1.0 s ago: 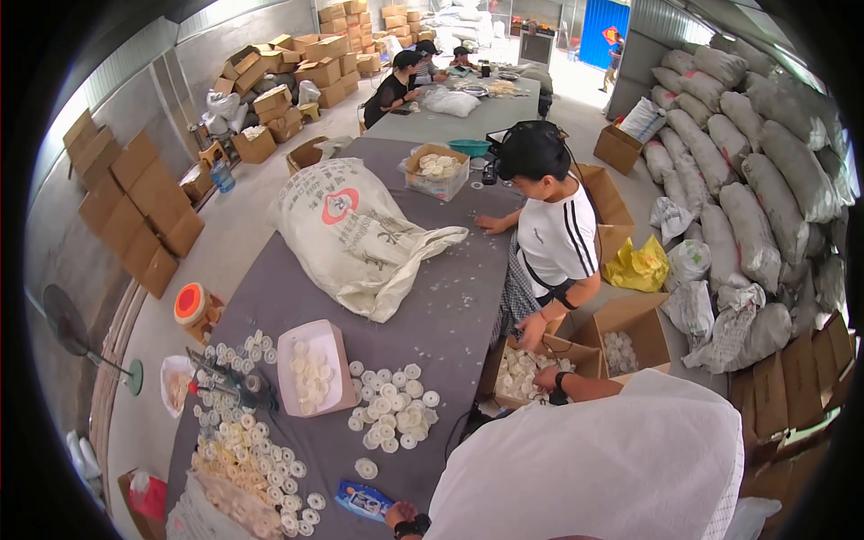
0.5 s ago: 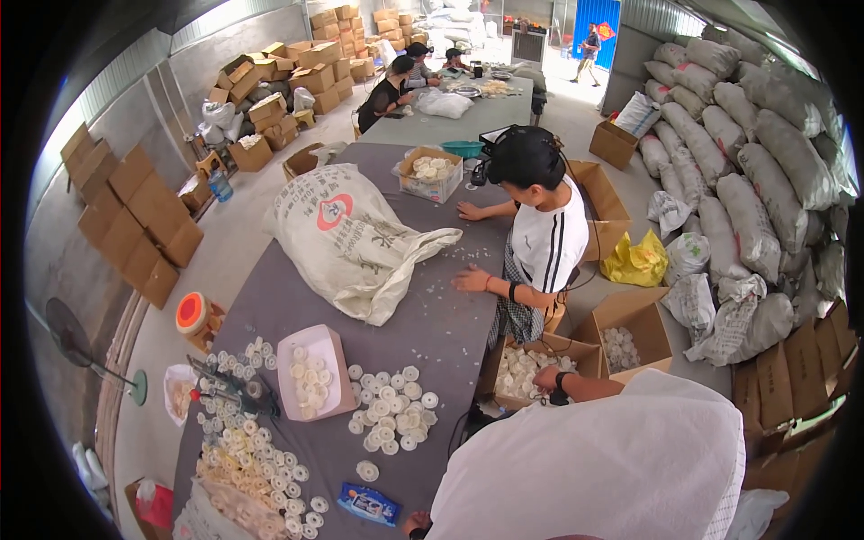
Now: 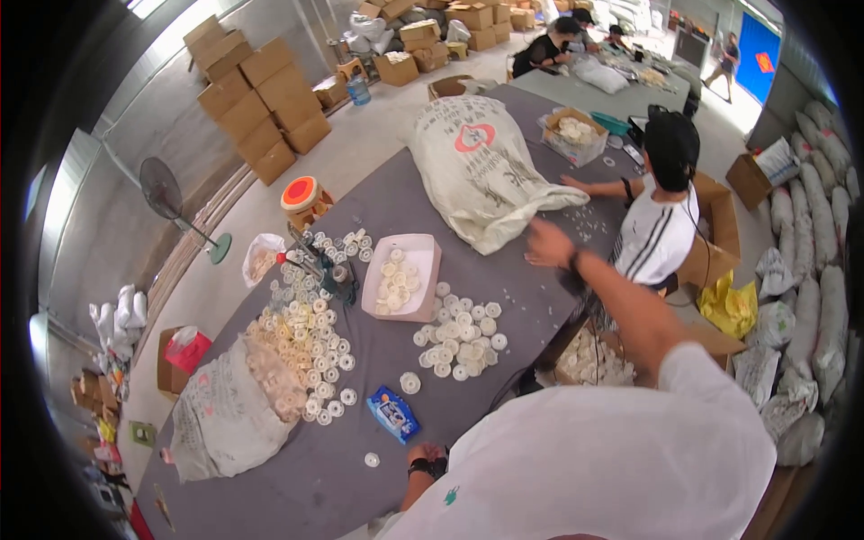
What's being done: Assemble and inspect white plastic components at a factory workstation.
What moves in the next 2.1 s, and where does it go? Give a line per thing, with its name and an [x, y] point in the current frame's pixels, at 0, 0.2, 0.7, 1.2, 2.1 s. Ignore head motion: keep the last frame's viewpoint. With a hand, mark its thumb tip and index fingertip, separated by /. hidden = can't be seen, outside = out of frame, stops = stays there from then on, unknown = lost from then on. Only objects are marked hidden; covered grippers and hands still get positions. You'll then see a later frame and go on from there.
left hand: [423, 444]/[425, 444] [418, 439]/[422, 440] [432, 398]/[437, 401] [419, 412]/[424, 414] [411, 460]/[417, 459]
right hand: [529, 244]/[522, 223] [428, 133]/[417, 101] [449, 57]/[444, 42] [417, 101]/[403, 77] [517, 256]/[502, 237]

